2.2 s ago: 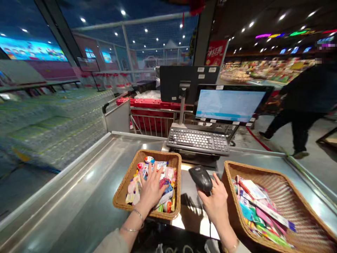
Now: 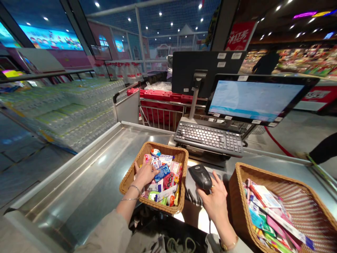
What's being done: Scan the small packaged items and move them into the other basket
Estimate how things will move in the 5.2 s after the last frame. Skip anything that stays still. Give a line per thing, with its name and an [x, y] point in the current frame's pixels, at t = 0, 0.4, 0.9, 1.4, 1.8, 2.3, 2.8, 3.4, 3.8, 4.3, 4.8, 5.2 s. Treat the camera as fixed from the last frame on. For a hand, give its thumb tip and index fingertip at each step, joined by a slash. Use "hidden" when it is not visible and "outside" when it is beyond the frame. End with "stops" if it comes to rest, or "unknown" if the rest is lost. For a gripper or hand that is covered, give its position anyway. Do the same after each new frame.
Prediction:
black handheld barcode scanner: [201, 178] [201, 177] [201, 178] [202, 176] [204, 176] [206, 177] [211, 178] [219, 182] [225, 185] [233, 190] [239, 193] [243, 194]
small blue snack packet: [162, 173] [162, 170] [163, 169] [163, 166] [162, 164] [171, 159] [184, 156] [199, 158] [207, 160] [215, 162] [219, 163] [221, 162]
left hand: [158, 171]/[155, 174] [159, 176]/[160, 165] [163, 180]/[162, 167] [160, 173]/[160, 170] [158, 168]/[159, 166] [166, 163]/[168, 159] [179, 161]/[180, 157] [194, 162]/[194, 158] [203, 165]/[203, 159] [211, 168]/[212, 162] [216, 168]/[217, 162] [219, 168]/[221, 162]
right hand: [199, 186]/[201, 179] [200, 187]/[201, 180] [201, 187]/[201, 180] [202, 185]/[203, 178] [203, 186]/[204, 178] [206, 187]/[207, 178] [211, 187]/[211, 181] [220, 193]/[219, 185] [226, 196]/[224, 188] [235, 203]/[235, 193] [242, 206]/[239, 194] [246, 208]/[245, 195]

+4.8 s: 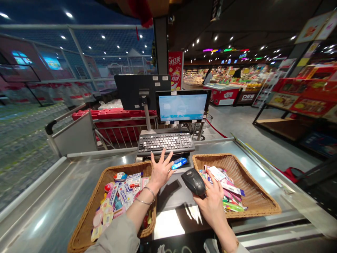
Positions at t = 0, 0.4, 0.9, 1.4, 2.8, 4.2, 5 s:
black handheld barcode scanner: [194, 183] [196, 182] [205, 181] [217, 180] [228, 178] [168, 181] [161, 188]
small blue snack packet: [179, 163] [181, 162] [188, 161] [197, 162] [211, 185] stops
left hand: [175, 170]/[175, 164] [177, 169]/[177, 162] [185, 166]/[185, 160] [195, 166]/[195, 160] [201, 166]/[204, 155] [142, 190]/[140, 176] [139, 214]/[137, 207]
right hand: [197, 193]/[194, 183] [200, 192]/[197, 182] [207, 190]/[207, 176] [213, 188]/[220, 178] [225, 185]/[229, 181] [168, 191]/[169, 184] [162, 198]/[162, 191]

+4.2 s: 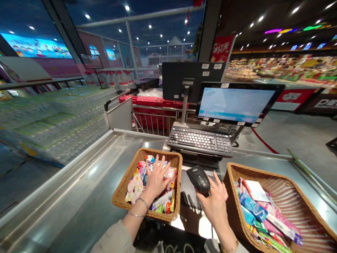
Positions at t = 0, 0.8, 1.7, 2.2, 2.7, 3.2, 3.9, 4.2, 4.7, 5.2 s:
black handheld barcode scanner: [199, 179] [190, 183] [192, 181] [193, 182] stops
slim white packet with dark blue end: [162, 200] [162, 200] [164, 197] [165, 191] [159, 178] [157, 176] [157, 176] [156, 176] [159, 171] [170, 164]
left hand: [170, 177]/[170, 164] [164, 197]/[163, 190] [166, 197]/[162, 196] [160, 188]/[159, 190] [152, 177]/[150, 180] [153, 179]/[152, 173] [150, 180]/[151, 176] [150, 179]/[150, 178] [153, 174]/[153, 172] [161, 167]/[163, 164]
right hand: [198, 189]/[199, 182] [190, 193]/[190, 186] [192, 191]/[192, 184] [193, 190]/[193, 181] [193, 191]/[194, 182] [193, 191]/[193, 183] [193, 190]/[193, 183] [193, 189]/[193, 183] [193, 189]/[193, 183] [195, 189]/[194, 187]

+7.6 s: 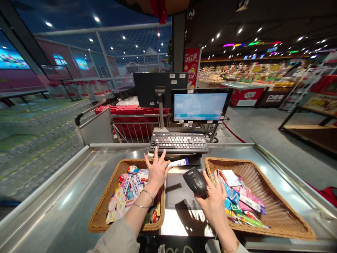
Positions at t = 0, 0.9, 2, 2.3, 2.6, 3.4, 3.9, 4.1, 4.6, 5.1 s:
black handheld barcode scanner: [195, 182] [217, 185] [255, 199] [267, 203] [257, 198] [199, 181] [182, 183] [178, 185] [171, 188] [171, 187]
slim white packet with dark blue end: [179, 162] [194, 163] [222, 172] [227, 184] stops
left hand: [169, 167]/[170, 164] [188, 165]/[188, 163] [220, 171]/[222, 169] [230, 173]/[237, 163] [224, 173]/[226, 161] [177, 176]/[175, 162] [154, 183]/[153, 170] [147, 187]/[146, 173] [134, 194]/[136, 179] [138, 194]/[144, 186]
right hand: [199, 192]/[197, 188] [216, 194]/[218, 185] [251, 207]/[259, 197] [262, 209]/[270, 202] [253, 204]/[265, 194] [200, 190]/[201, 183] [183, 193]/[183, 189] [180, 195]/[181, 193] [173, 198]/[175, 197] [172, 196]/[173, 195]

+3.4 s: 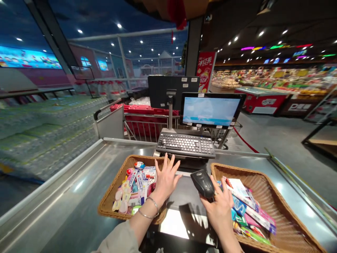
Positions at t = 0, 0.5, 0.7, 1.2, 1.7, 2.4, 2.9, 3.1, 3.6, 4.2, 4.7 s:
black handheld barcode scanner: [203, 183] [185, 183] [181, 185] [174, 187] [174, 186] [175, 185] [175, 186] stops
slim white packet with blue lettering: hidden hidden hidden [144, 196] [144, 196] [144, 196] [143, 195] [142, 193] [150, 176] [154, 171] [155, 171]
left hand: [181, 175]/[180, 162] [158, 179]/[159, 167] [151, 182]/[152, 169] [139, 187]/[142, 173] [142, 188]/[148, 182] [142, 193]/[144, 186] [140, 190]/[137, 187] [138, 186]/[134, 186] [142, 178]/[137, 180] [146, 174]/[142, 180] [146, 175]/[144, 179]
right hand: [203, 193]/[204, 186] [185, 193]/[186, 190] [182, 195]/[183, 193] [175, 197]/[177, 196] [175, 195]/[176, 194] [175, 194]/[176, 193] [175, 195]/[176, 192] [174, 194]/[176, 193] [174, 193]/[175, 192] [175, 195]/[175, 194] [176, 196]/[175, 195]

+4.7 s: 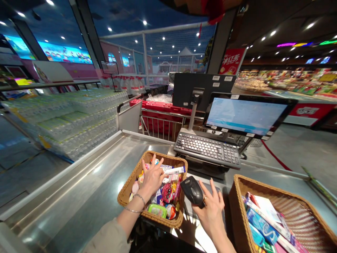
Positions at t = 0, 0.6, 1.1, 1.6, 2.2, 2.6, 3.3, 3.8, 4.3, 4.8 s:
black handheld barcode scanner: [192, 190] [193, 192] [199, 192] [215, 195] [240, 206] [255, 214] [293, 237] outside [284, 225] [235, 197]
slim white packet with blue lettering: [174, 171] [176, 170] [182, 171] [198, 172] [225, 179] [240, 185] [275, 200] [286, 217] stops
left hand: [165, 173]/[163, 178] [166, 173]/[164, 178] [172, 174]/[169, 178] [185, 173]/[181, 176] [207, 176]/[202, 178] [217, 177]/[212, 179] [240, 185]/[235, 186] [269, 199]/[279, 192] [241, 189]/[245, 173] [207, 184]/[209, 167]
right hand: [197, 202]/[195, 201] [196, 204]/[194, 201] [203, 204]/[203, 204] [218, 207]/[218, 204] [241, 218]/[242, 211] [254, 224]/[257, 219] [286, 244]/[297, 238] outside [279, 232]/[297, 226] [234, 205]/[236, 200]

